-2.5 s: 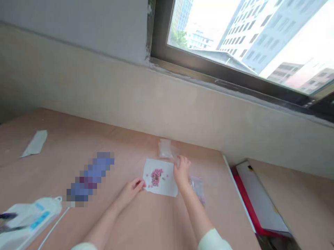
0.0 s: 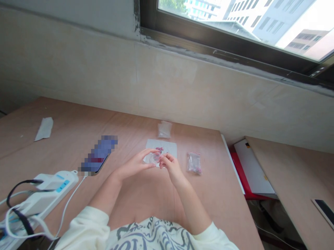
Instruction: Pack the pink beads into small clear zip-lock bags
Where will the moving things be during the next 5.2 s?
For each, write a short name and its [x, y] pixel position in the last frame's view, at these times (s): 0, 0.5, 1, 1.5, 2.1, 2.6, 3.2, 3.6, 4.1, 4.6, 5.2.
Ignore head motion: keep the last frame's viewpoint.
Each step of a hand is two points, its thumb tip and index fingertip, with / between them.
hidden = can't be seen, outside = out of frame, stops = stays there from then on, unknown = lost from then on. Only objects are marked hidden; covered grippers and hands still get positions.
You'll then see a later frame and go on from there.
small clear zip-lock bag: [153, 159] [148, 156] stops
left hand: [155, 165]/[158, 152] [151, 161]/[153, 150] [153, 160]/[152, 149] [152, 160]/[152, 150] [150, 159]/[151, 148] stops
right hand: [163, 155]/[161, 159] [168, 153]/[166, 153] [166, 156]/[165, 155] [162, 151]/[162, 151] [163, 152]/[163, 153] [165, 149]/[163, 150] [163, 148]/[162, 148] [161, 148]/[160, 149] [164, 149]/[162, 150] [156, 148]/[156, 148] [160, 148]/[160, 149]

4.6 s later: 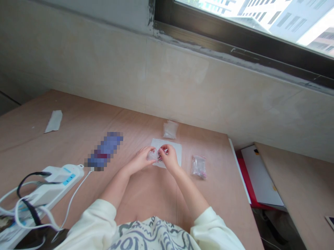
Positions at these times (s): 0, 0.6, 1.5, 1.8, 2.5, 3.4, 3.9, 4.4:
small clear zip-lock bag: [153, 155] [152, 154] [160, 154] [161, 154] [158, 155] [161, 156] stops
left hand: [155, 160]/[157, 149] [155, 160]/[156, 148] [151, 155]/[153, 153] [148, 153]/[149, 151] [148, 154]/[149, 153] [154, 161]/[155, 158] [159, 154]/[159, 154] [158, 151]/[158, 152]
right hand: [162, 149]/[161, 149] [165, 149]/[165, 149] [167, 151]/[165, 151] [165, 159]/[164, 157] [163, 158]/[161, 158] [170, 153]/[168, 153] [171, 155]/[170, 154] [169, 153]/[168, 156]

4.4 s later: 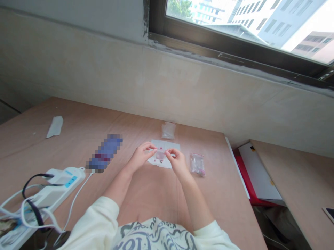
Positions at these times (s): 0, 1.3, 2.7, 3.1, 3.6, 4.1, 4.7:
small clear zip-lock bag: [161, 155] [162, 157] [199, 159] [200, 163] stops
small clear zip-lock bag: hidden hidden hidden hidden [168, 129] [167, 129] [168, 142]
left hand: [157, 150]/[157, 151] [160, 150]/[160, 153] [148, 151]/[147, 154] [146, 154]/[145, 156] [147, 155]/[147, 159] [147, 155]/[147, 159] [150, 152]/[152, 151]
right hand: [167, 152]/[166, 154] [168, 150]/[169, 155] [198, 158]/[199, 160] [202, 163]/[208, 161] [173, 140]/[171, 131] [170, 135]/[171, 129] [176, 147]/[175, 146]

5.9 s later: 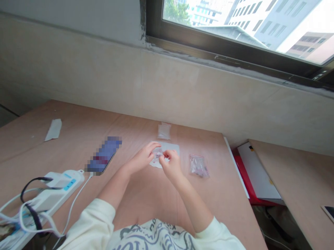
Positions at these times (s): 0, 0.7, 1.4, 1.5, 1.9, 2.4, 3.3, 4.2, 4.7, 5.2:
small clear zip-lock bag: [157, 154] [148, 153] [148, 154] [148, 154] [149, 154] [152, 149] [155, 151] [155, 154] [151, 154] [154, 152]
left hand: [155, 154]/[163, 148] [153, 159]/[152, 146] [152, 159]/[151, 148] [152, 159]/[150, 148] [152, 160]/[151, 148] [151, 154]/[146, 143] [139, 155]/[143, 153] stops
right hand: [163, 157]/[162, 161] [167, 157]/[166, 155] [164, 151]/[164, 151] [165, 152]/[163, 152] [163, 151]/[163, 152] [157, 151]/[155, 153] [161, 147]/[160, 148] [156, 149]/[157, 149] [152, 150]/[152, 152] [156, 149]/[155, 149]

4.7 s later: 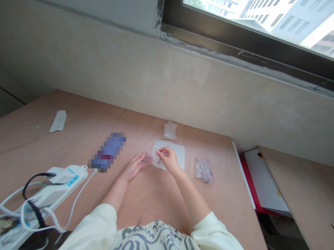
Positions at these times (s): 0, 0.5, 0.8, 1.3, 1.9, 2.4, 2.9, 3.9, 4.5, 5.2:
small clear zip-lock bag: [158, 156] [160, 154] [159, 153] [159, 153] [162, 154] [160, 148] [162, 150] [159, 147] [160, 148] [161, 155]
right hand: [158, 151]/[158, 153] [162, 150]/[161, 149] [162, 151]/[162, 152] [163, 151]/[162, 152] [166, 151]/[164, 151] [167, 151]/[167, 151] [168, 150]/[167, 151] [163, 147]/[163, 146] [166, 147]/[166, 147] [166, 152]/[165, 151]

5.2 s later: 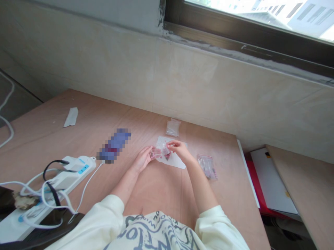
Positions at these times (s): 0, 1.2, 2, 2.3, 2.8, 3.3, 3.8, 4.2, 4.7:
small clear zip-lock bag: [162, 149] [166, 149] [166, 152] [166, 152] [166, 153] [167, 153] [166, 154] [167, 155] [170, 156]
left hand: [154, 146]/[156, 148] [159, 152]/[160, 152] [161, 153]/[161, 153] [161, 154]/[161, 154] [161, 154]/[162, 154] [163, 154]/[165, 154] [165, 148]/[164, 148] [165, 150]/[164, 151] [167, 152]/[167, 154]
right hand: [168, 146]/[167, 146] [174, 145]/[176, 147] [172, 143]/[170, 146] [172, 143]/[171, 146] [171, 144]/[172, 146] [171, 145]/[172, 146] [167, 148]/[169, 149] [170, 150]/[172, 152] [175, 152]/[176, 155]

